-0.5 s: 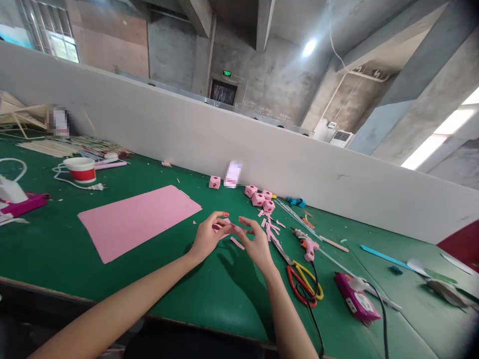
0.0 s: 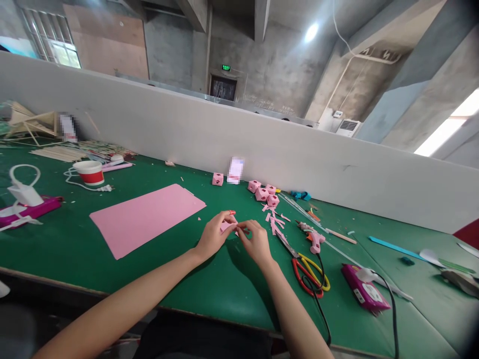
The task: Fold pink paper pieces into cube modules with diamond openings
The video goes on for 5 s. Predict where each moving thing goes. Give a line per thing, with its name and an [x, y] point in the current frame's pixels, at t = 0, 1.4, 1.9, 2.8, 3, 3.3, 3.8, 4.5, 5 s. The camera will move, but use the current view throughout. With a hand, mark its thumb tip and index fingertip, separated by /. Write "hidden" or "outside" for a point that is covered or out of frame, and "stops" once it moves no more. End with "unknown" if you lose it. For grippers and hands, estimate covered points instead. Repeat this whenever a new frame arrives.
left hand: [235, 224]/[235, 220] [235, 223]/[237, 219] [229, 218]/[230, 214] [235, 223]/[235, 218] [232, 221]/[233, 216] [233, 222]/[234, 217] [232, 224]/[235, 217] [228, 220]/[229, 209] [214, 205]/[213, 199]
right hand: [237, 226]/[235, 229] [248, 219]/[247, 223] [251, 218]/[250, 213] [240, 224]/[237, 226] [248, 220]/[245, 223] [237, 225]/[235, 224] [234, 227]/[234, 229] [235, 227]/[235, 232] [239, 225]/[237, 229]

